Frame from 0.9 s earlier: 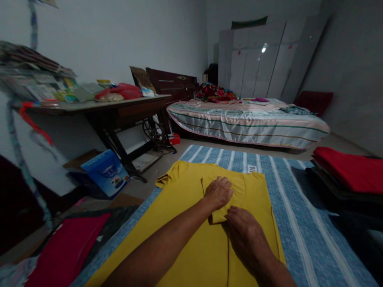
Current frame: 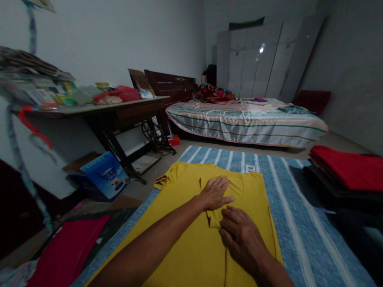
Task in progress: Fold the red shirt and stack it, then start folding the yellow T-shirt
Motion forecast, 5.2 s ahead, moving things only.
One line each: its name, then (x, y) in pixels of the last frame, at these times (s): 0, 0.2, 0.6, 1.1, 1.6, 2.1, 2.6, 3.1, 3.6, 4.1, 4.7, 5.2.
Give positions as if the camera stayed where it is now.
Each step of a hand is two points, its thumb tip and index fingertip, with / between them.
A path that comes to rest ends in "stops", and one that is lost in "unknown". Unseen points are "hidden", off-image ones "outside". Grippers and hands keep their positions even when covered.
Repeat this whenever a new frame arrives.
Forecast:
left hand: (234, 199)/(229, 184) (232, 197)/(227, 182) (230, 199)/(225, 185) (231, 200)/(225, 185) (230, 199)/(226, 185) (227, 200)/(226, 185) (213, 181)/(213, 179) (219, 188)/(221, 188) (221, 190)/(224, 191) (217, 188)/(222, 183) (223, 205)/(223, 194) (204, 175)/(205, 177)
right hand: (223, 230)/(222, 235) (223, 230)/(223, 236) (224, 229)/(222, 235) (224, 230)/(222, 234) (229, 221)/(222, 216) (225, 187)/(223, 187) (223, 187)/(221, 184) (223, 188)/(223, 186) (227, 189)/(225, 178) (226, 188)/(225, 188) (227, 190)/(224, 184) (221, 188)/(225, 180)

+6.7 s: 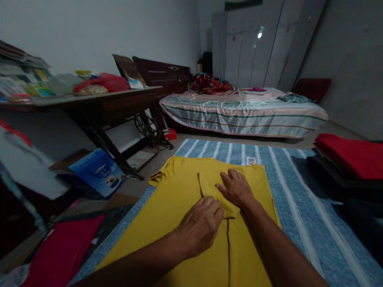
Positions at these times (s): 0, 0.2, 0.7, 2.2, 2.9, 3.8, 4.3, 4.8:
left hand: (216, 223)/(221, 222) (215, 216)/(219, 220) (221, 204)/(215, 207) (226, 190)/(219, 175) (227, 210)/(214, 182) (223, 220)/(214, 184) (225, 226)/(212, 184) (225, 227)/(213, 185)

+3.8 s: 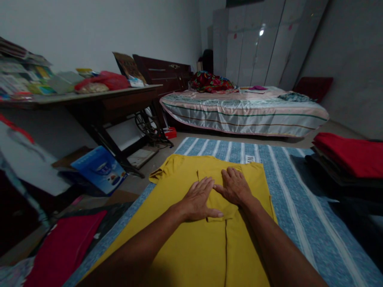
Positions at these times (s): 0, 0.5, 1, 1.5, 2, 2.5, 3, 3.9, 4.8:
yellow T-shirt: (197, 214) (201, 214) (205, 211) (208, 209) (209, 210) (206, 211) stops
left hand: (221, 217)/(213, 182) (222, 222)/(211, 182) (222, 223)/(212, 183) (207, 186)/(205, 179) (198, 177)/(199, 174) (204, 178)/(208, 177) (202, 175)/(207, 175) (199, 172)/(197, 165) (210, 184)/(207, 175)

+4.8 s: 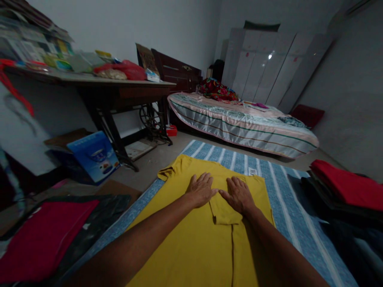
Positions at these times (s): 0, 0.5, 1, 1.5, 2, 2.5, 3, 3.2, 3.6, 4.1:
yellow T-shirt: (200, 216) (204, 228) (204, 228) (204, 228) (204, 228) (204, 228) (195, 214) (194, 214) (194, 214) (189, 215)
left hand: (217, 189)/(214, 180) (211, 204)/(208, 189) outside outside outside outside outside outside outside outside
right hand: (221, 190)/(226, 182) (221, 192)/(226, 184) (213, 200)/(217, 188) (202, 227)/(209, 207) outside/(198, 262) unknown

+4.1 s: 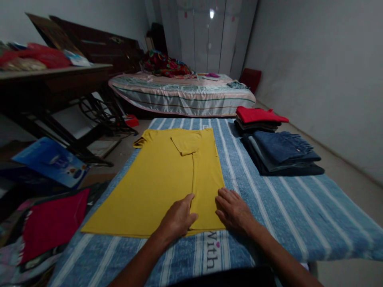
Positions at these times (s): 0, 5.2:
yellow T-shirt: (169, 175) (170, 184)
left hand: (194, 214)/(195, 196) (212, 135)/(210, 131)

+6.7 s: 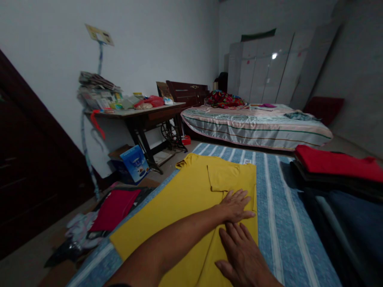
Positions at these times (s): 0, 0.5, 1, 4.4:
yellow T-shirt: (202, 212) (202, 212) (202, 212) (237, 209)
right hand: (219, 264)/(219, 232) (218, 261)/(220, 232) (218, 262)/(221, 231) (230, 147)/(232, 142)

